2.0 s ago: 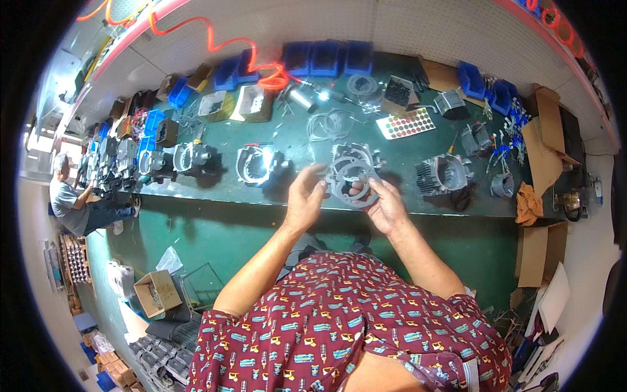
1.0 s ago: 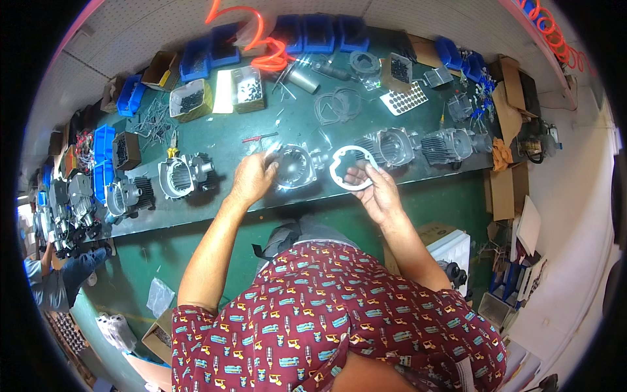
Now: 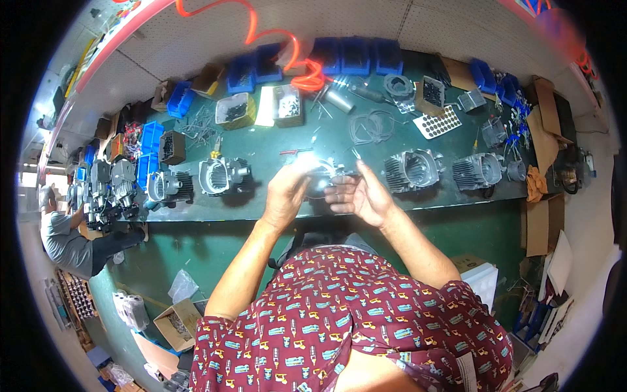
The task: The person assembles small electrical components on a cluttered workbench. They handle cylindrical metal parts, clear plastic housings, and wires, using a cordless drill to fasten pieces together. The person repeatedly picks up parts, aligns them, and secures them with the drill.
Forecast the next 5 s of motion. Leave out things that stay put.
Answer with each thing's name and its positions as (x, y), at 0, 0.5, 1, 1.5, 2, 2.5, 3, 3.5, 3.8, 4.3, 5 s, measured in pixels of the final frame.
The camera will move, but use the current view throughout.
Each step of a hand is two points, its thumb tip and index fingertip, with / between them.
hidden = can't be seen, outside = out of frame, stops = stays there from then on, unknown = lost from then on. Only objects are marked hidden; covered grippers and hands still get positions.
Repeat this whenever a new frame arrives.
thin grey ring gasket: (312, 167) (224, 186) (214, 176) (223, 178) (214, 176) stops
thin grey ring gasket: (315, 168) (265, 180) (268, 169) (262, 172) (253, 160) (188, 186) (160, 186) stops
left hand: (306, 179)/(311, 169) (246, 188)/(253, 183) (211, 176)/(212, 173) (220, 173)/(222, 168) (204, 178)/(202, 168) (180, 189)/(182, 181) (156, 186)/(159, 181) (162, 186)/(163, 180) (155, 183)/(154, 174) (175, 193)/(177, 188) (179, 199)/(181, 188)
right hand: (358, 166)/(339, 178) (285, 177)/(286, 177) (279, 172)/(281, 173) (272, 176)/(274, 177) (266, 166)/(267, 167) (205, 186)/(208, 186) (184, 200)/(185, 187) (184, 200)/(187, 188) (192, 205)/(197, 194) (273, 283)/(275, 282) (277, 272)/(278, 272)

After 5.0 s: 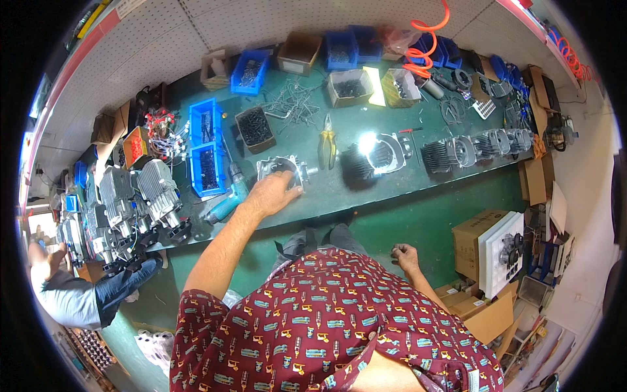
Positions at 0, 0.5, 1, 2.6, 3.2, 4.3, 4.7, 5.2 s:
flanged metal cylinder with lever: hidden hidden hidden (466, 356) (468, 338) (509, 322) (502, 280) (486, 202)
flanged metal cylinder with lever: hidden hidden hidden hidden hidden (448, 371) (452, 377) (501, 358)
flanged metal cylinder with lever: hidden hidden hidden hidden hidden (444, 362) (449, 373) (490, 359)
left hand: (299, 192)/(289, 179) (284, 191)/(280, 180) (390, 216)/(379, 215) (474, 340)/(474, 341) (466, 332)/(469, 333) (499, 325)/(504, 320) (491, 286)/(494, 279) (480, 211)/(478, 190)
right hand: (394, 250)/(393, 250) (388, 261)/(388, 262) (366, 304)/(364, 305) (448, 326)/(446, 326) (467, 357)/(465, 359) (444, 371)/(439, 372) (451, 380)/(446, 382) (500, 365)/(499, 369)

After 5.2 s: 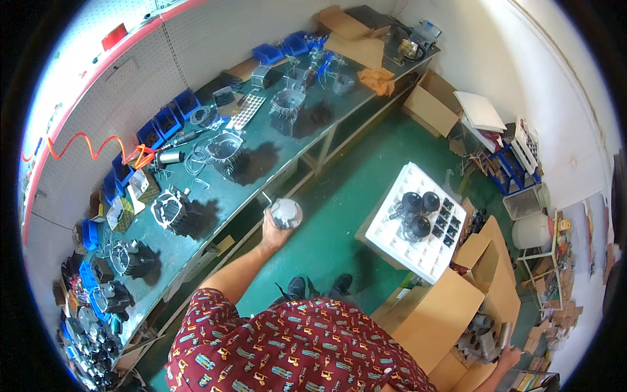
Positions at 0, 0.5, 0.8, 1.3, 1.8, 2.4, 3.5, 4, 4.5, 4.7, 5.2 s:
flanged metal cylinder with lever: (285, 213) (275, 152) (275, 149) (270, 139) stops
flanged metal cylinder with lever: (505, 336) (460, 214) (388, 180) (304, 176) (249, 197) (243, 190) (219, 192) (218, 198) stops
flanged metal cylinder with lever: (487, 347) (452, 251) (389, 214) (305, 203) (254, 219) (254, 218) (273, 233) (244, 229) (178, 255) (169, 255) (168, 255)
left hand: (295, 225)/(276, 205) (287, 159)/(269, 150) (286, 157)/(273, 152) (298, 202)/(300, 178) (271, 218)/(262, 200) (256, 210)/(254, 197) (239, 201)/(223, 193) (240, 230)/(232, 220) (205, 262)/(207, 250) (191, 254)/(179, 254) (193, 261)/(187, 259)
right hand: (507, 346)/(510, 350) (481, 237)/(481, 238) (415, 198)/(415, 195) (326, 190)/(328, 186) (282, 209)/(273, 191) (281, 203)/(276, 191) (298, 217)/(296, 217) (274, 216)/(272, 217) (212, 272)/(195, 266) (220, 248)/(213, 240) (355, 259)/(355, 251)

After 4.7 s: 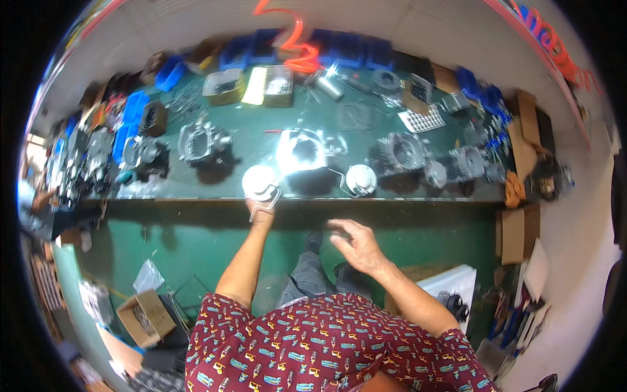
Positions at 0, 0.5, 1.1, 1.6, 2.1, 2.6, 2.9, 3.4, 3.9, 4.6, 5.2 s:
flanged metal cylinder with lever: hidden hidden (410, 385) (413, 368) outside (406, 355) (277, 273) (179, 230) (223, 203) (255, 187) (199, 179)
flanged metal cylinder with lever: hidden hidden (413, 368) (415, 358) outside (387, 364) (264, 286) (187, 250) (163, 233) (146, 221) (138, 210)
left hand: (272, 188)/(260, 177) (262, 188)/(258, 181) (364, 211)/(368, 206) (357, 208)/(359, 204) (341, 237)/(341, 234) (385, 355)/(398, 329) (245, 274)/(258, 245) (171, 237)/(181, 223) (162, 224)/(163, 220) (146, 216)/(148, 208) (128, 225)/(128, 194)
right hand: (335, 239)/(332, 222) (404, 319)/(407, 311) (409, 375)/(409, 390) (412, 354)/(413, 362) outside (413, 380)/(410, 353) (297, 292)/(287, 263) (203, 244)/(199, 228) (222, 211)/(229, 196) (251, 191)/(260, 182) (163, 188)/(156, 198)

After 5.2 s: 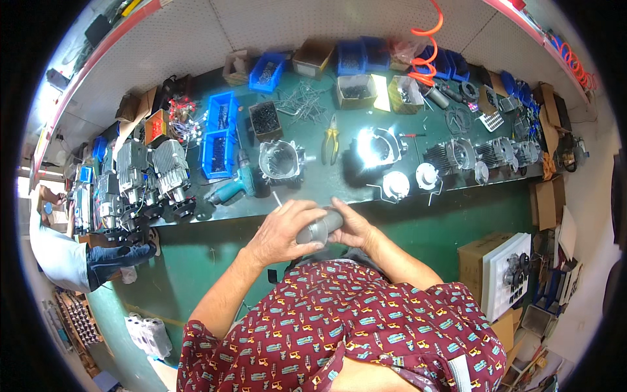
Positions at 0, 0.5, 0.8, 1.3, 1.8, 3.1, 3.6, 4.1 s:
flanged metal cylinder with lever: (318, 227) (301, 194) (289, 179) (270, 166) (268, 165) (278, 166) (284, 166) (286, 167)
left hand: (319, 247)/(320, 210) (293, 197)/(272, 185) (276, 183)/(266, 176) (276, 178)/(262, 153) (270, 178)/(261, 152) (281, 174)/(272, 156) (285, 173)/(276, 157) (288, 176)/(281, 158)
right hand: (334, 197)/(316, 210) (326, 185)/(319, 175) (315, 169)/(305, 162) (280, 148)/(270, 140) (275, 147)/(268, 140) (300, 142)/(292, 127) (283, 146)/(274, 141) (286, 148)/(277, 144)

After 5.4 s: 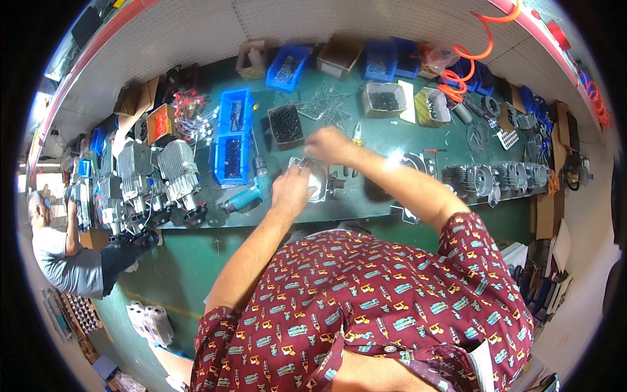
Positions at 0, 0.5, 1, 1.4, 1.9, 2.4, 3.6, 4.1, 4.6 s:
flanged metal cylinder with lever: (412, 212) (412, 212) (423, 206) (409, 220) (371, 214) (368, 215) (448, 201) (434, 181) (427, 180)
left hand: (313, 190)/(307, 173) (325, 191)/(326, 178) (398, 220)/(413, 210) (385, 225)/(395, 210) (357, 221)/(354, 201) (355, 222)/(355, 203) (404, 214)/(396, 194) (404, 189)/(392, 172) (400, 186)/(388, 170)
right hand: (306, 149)/(308, 146) (420, 226)/(413, 232) (403, 219)/(401, 215) (399, 222)/(393, 220) (363, 204)/(364, 208) (367, 212)/(373, 196) (421, 171)/(406, 132) (408, 195)/(409, 155) (400, 165)/(401, 153)

